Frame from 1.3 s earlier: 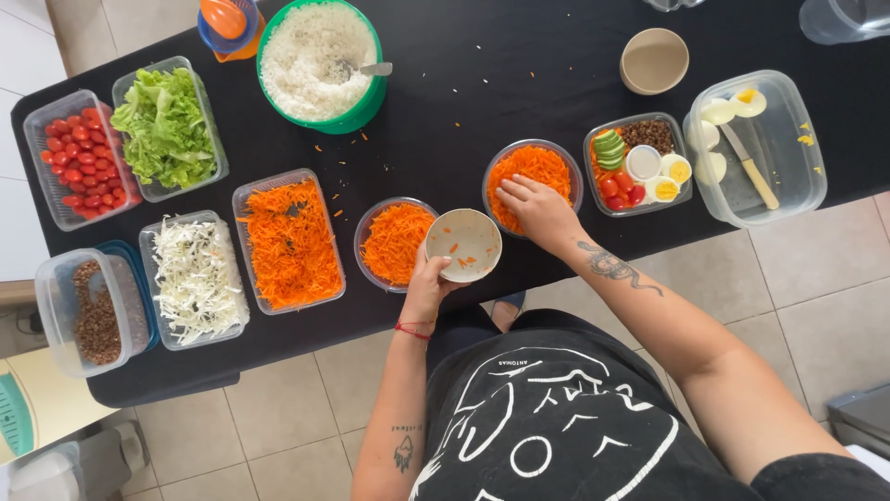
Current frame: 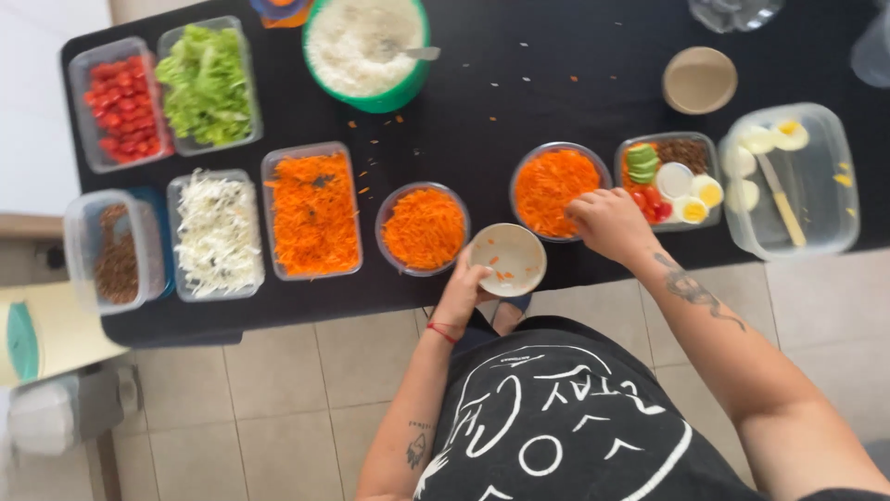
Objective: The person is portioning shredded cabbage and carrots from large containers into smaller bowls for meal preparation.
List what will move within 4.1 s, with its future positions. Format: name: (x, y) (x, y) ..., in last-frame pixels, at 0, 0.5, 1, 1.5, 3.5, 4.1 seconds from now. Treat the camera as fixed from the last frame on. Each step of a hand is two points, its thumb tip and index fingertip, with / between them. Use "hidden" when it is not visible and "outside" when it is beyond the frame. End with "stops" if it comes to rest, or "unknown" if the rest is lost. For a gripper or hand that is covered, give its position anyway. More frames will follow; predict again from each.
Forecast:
small beige bowl with carrot bits: (508, 260) (461, 288) (352, 311) (390, 231) hidden hidden
left hand: (488, 267)/(479, 237) (441, 300)/(432, 266) (329, 327)/(320, 293) (369, 241)/(357, 212) outside outside
right hand: (578, 218)/(576, 214) (491, 218)/(480, 212) (418, 241)/(396, 235) (389, 302)/(378, 262) outside outside

